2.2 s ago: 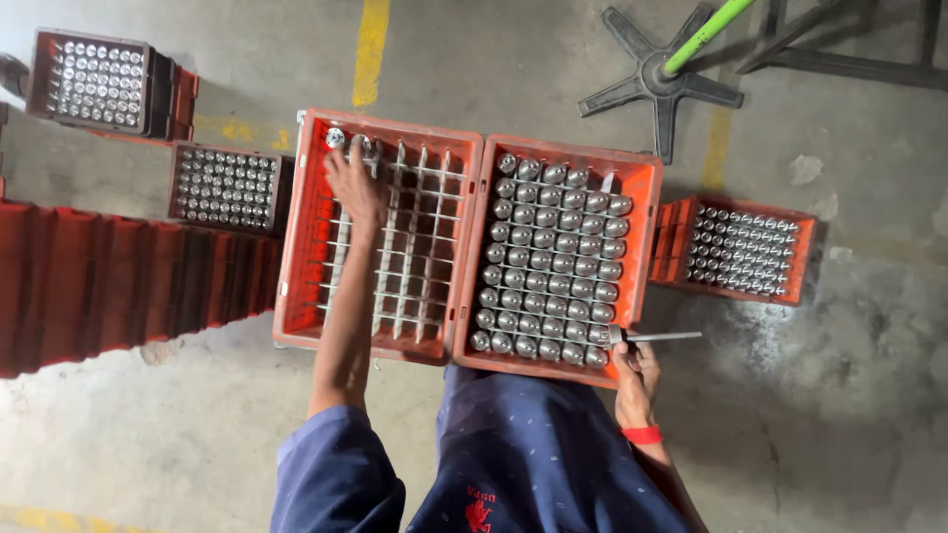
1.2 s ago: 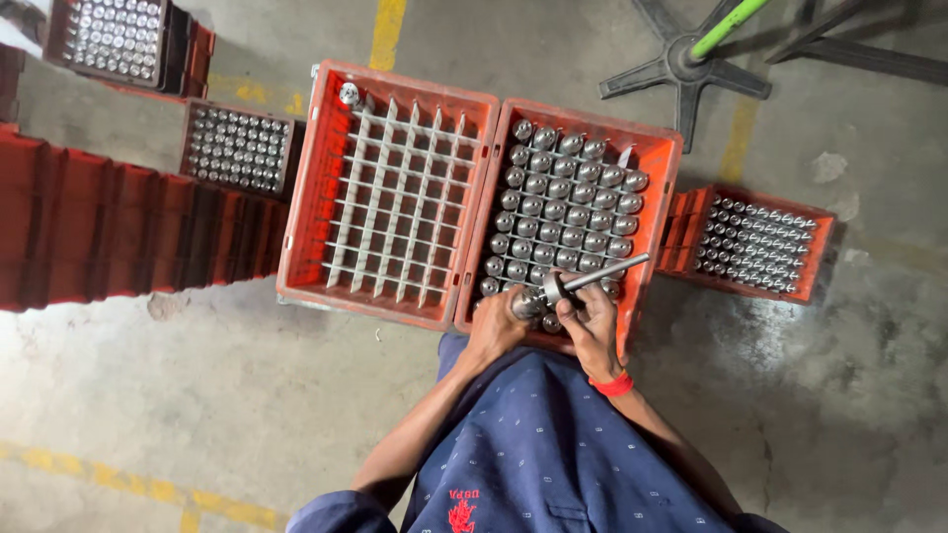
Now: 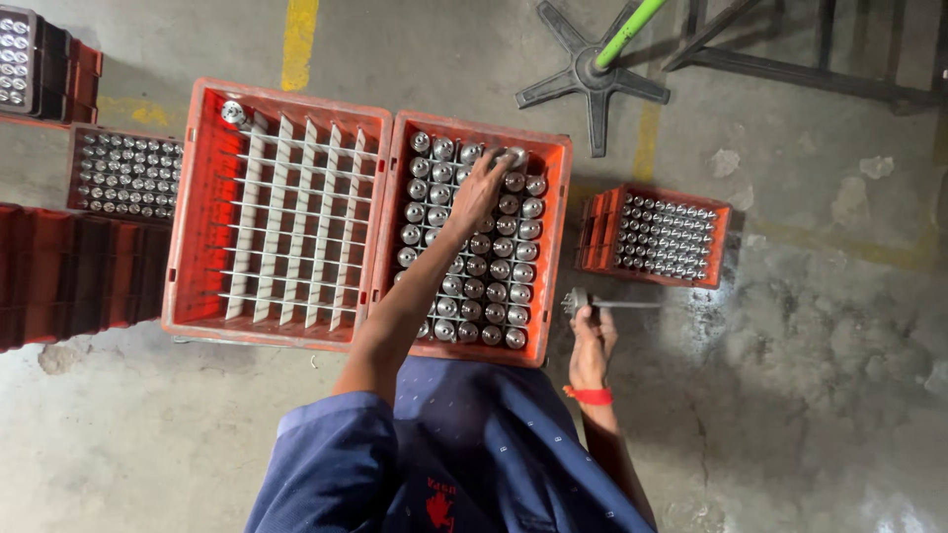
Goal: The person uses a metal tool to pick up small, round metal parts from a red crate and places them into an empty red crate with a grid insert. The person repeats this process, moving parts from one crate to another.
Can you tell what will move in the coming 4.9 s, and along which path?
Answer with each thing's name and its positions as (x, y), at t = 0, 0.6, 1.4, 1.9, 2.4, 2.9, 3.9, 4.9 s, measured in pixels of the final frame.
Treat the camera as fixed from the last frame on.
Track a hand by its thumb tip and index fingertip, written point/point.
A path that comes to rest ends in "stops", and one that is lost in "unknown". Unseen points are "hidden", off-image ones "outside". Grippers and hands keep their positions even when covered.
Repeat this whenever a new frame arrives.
metal tool with round head and rod handle: (595, 303) (559, 316) (479, 283) (495, 313) (601, 312) (588, 328) (470, 348) (636, 280)
red crate of domed metal parts: (474, 240) (474, 240) (474, 240) (474, 240) (474, 240) (474, 240) (476, 243) (534, 311)
small round metal part: (233, 111) (233, 111) (407, 296) (465, 334) (522, 165) (540, 163) (540, 163) hidden
left hand: (505, 173)/(517, 144) (248, 122)/(211, 87) (420, 308)/(412, 280) (477, 355)/(476, 321) (526, 180)/(527, 138) (504, 215)/(501, 196) (416, 350)/(420, 316) (447, 294)/(410, 295)
right hand: (585, 310)/(586, 299) (537, 324)/(540, 311) (461, 303)/(466, 278) (485, 335)/(485, 311) (587, 319)/(589, 305) (591, 329)/(576, 315) (467, 316)/(438, 328) (616, 301)/(623, 301)

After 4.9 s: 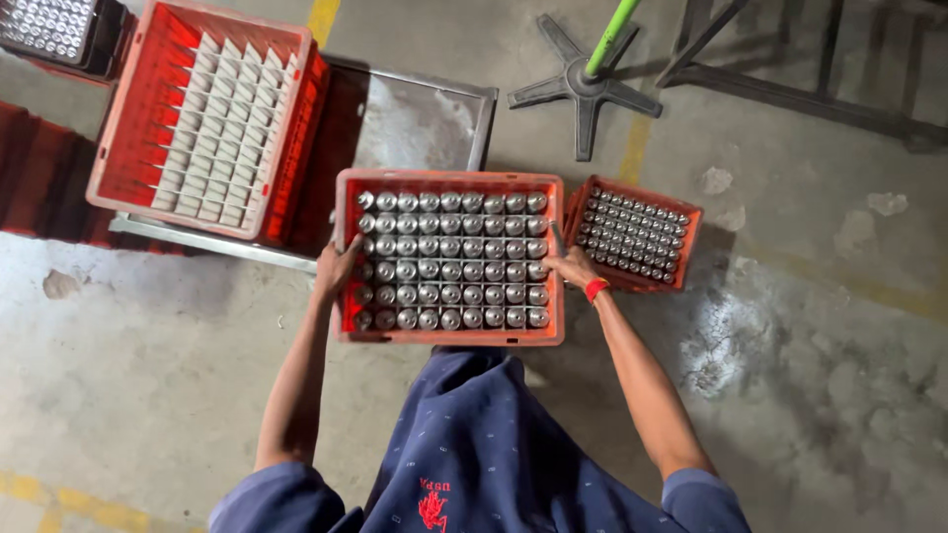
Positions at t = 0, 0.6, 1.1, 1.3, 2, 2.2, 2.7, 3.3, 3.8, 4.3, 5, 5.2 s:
metal tool with round head and rod handle: (558, 243) (618, 259) (654, 269) (666, 272) (707, 255) (692, 265) (648, 295) (538, 296) (397, 226) (287, 155) (431, 202) (458, 208)
red crate of domed metal parts: (450, 258) (446, 301) (558, 310) (593, 265) (638, 241) (642, 235) (633, 233) stops
red crate with mostly empty grid insert: (204, 121) (204, 121) (204, 121) (204, 121) (204, 121) (204, 121) (204, 121) (204, 121) (204, 121) (204, 123) (365, 169) (394, 180)
left hand: (367, 227)/(338, 229) (355, 295)/(340, 295) (489, 297)/(476, 303) (543, 231)/(523, 230) (602, 211)/(569, 199) (595, 236)/(578, 228) (525, 335)/(516, 335) (395, 416)/(397, 418) (334, 334)/(338, 337) (208, 318)/(206, 315) (275, 212)/(262, 181) (313, 230)/(299, 195)
right hand: (535, 261)/(547, 265) (534, 293)/(543, 288) (619, 302)/(630, 307) (645, 267)/(657, 275) (700, 232)/(708, 254) (686, 247)/(687, 277) (635, 304)/(652, 314) (507, 279)/(504, 301) (360, 201)/(363, 229) (246, 160)/(282, 176) (405, 200)/(427, 213) (433, 200)/(455, 208)

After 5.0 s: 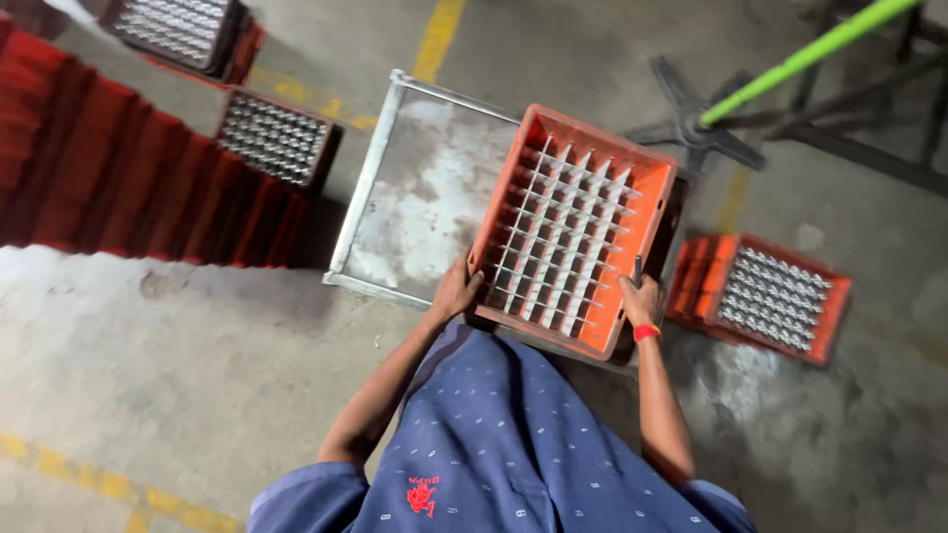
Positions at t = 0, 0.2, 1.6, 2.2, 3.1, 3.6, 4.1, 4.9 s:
metal tool with round head and rod handle: (638, 272) (671, 283) (514, 286) (514, 289) (458, 308) (172, 211) (45, 139) (217, 217)
red crate with mostly empty grid insert: (575, 232) (601, 246) (604, 247) (602, 249) (572, 220) stops
red crate of flat-topped metal parts: hidden hidden outside outside outside outside outside (152, 163)
left hand: (487, 268)/(472, 234) (522, 289)/(506, 251) (374, 285)/(408, 272) (367, 311)/(373, 314) (270, 356)/(278, 359) outside outside outside
right hand: (615, 268)/(626, 279) (650, 274)/(661, 280) (502, 293)/(521, 277) (507, 292)/(524, 283) (435, 288)/(428, 300) (135, 171)/(133, 187) outside/(26, 148) (179, 213)/(194, 209)

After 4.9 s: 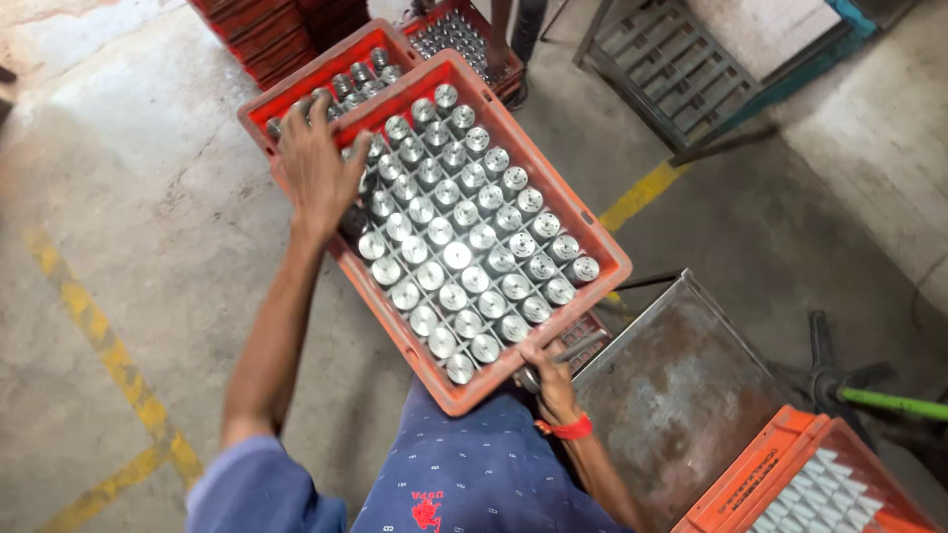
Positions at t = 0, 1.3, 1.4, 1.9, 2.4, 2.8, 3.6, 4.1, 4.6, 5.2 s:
metal tool with round head and rod handle: (551, 364) outside outside (617, 513) (610, 519) outside (759, 512) (746, 505) (746, 507) outside
red crate of flat-topped metal parts: (452, 234) (612, 439) (626, 439) (672, 423) (674, 419) (692, 426) (690, 414) (694, 415) (703, 422) (713, 440)
left hand: (365, 138)/(324, 100) (694, 385)/(676, 361) (722, 397)/(706, 369) (793, 423)/(788, 377) (662, 455)/(668, 420) (597, 417)/(583, 378) (621, 401)/(594, 386) (621, 393)/(600, 379) (617, 392)/(595, 381) (640, 486)/(647, 470)
right hand: (526, 345)/(526, 339) outside (588, 524)/(576, 521) (635, 475)/(613, 470) (618, 486)/(587, 497) outside (753, 492)/(751, 484) (737, 488)/(749, 473) (744, 488)/(755, 472) outside

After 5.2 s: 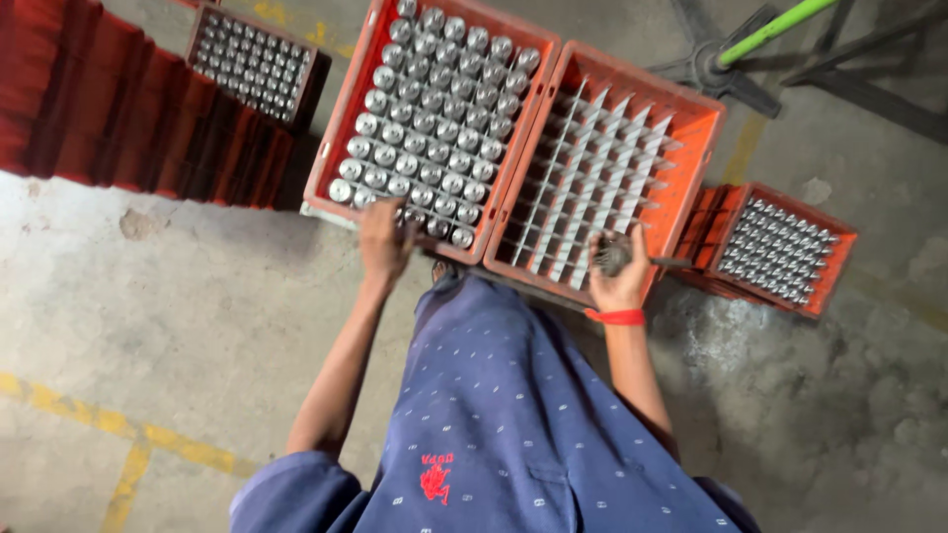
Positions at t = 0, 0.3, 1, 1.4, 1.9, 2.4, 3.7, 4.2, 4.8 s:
metal tool with round head and rod handle: (631, 258) (601, 287) (566, 275) (557, 276) (592, 256) (595, 269) (718, 258) (712, 200) (709, 201)
small round metal part: (462, 237) (462, 237) (461, 242) (466, 227) (521, 249) (559, 277) (503, 253) stops
left hand: (412, 220)/(402, 199) (445, 233)/(458, 212) (468, 236)/(482, 237) (457, 250)/(469, 226) (527, 267)/(516, 253) (553, 297)/(555, 270) (399, 207)/(384, 192) (532, 281)/(520, 278) (520, 277)/(503, 271)
right hand: (640, 226)/(613, 235) (600, 277)/(580, 274) (548, 282)/(550, 254) (535, 283)/(547, 257) (569, 273)/(582, 243) (579, 291)/(584, 255) (715, 245)/(717, 244) (735, 169)/(714, 162) (730, 176)/(711, 170)

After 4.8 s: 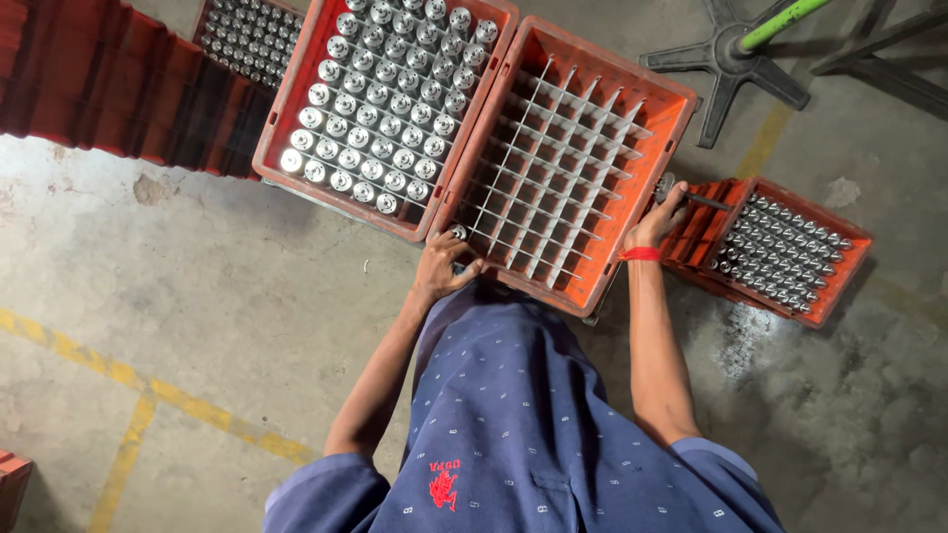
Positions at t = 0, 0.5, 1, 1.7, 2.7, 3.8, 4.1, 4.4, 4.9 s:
metal tool with round head and rod handle: (683, 194) (693, 209) (689, 182) (594, 241) (540, 258) (553, 250) (538, 253) (538, 245) (574, 247)
small round metal part: (418, 190) (418, 190) (418, 190) (411, 194) (503, 270) (467, 215) stops
small round metal part: (425, 169) (425, 169) (425, 169) (425, 169) (425, 169) (421, 169) (422, 169) (491, 252) (484, 246)
left hand: (482, 261)/(468, 254) (450, 209)/(444, 188) (402, 187)/(395, 173) (424, 207)/(413, 187) (512, 292)/(515, 264) (427, 188)/(421, 160) (461, 187)/(450, 188) (495, 270)/(493, 249) (496, 264)/(487, 232)
right hand: (701, 168)/(690, 162) (718, 200)/(708, 192) (714, 160)/(703, 146) (585, 254)/(588, 228) (523, 278)/(529, 249) (532, 256)/(540, 241) (518, 261)/(527, 243) (517, 260)/(529, 233) (553, 257)/(560, 238)

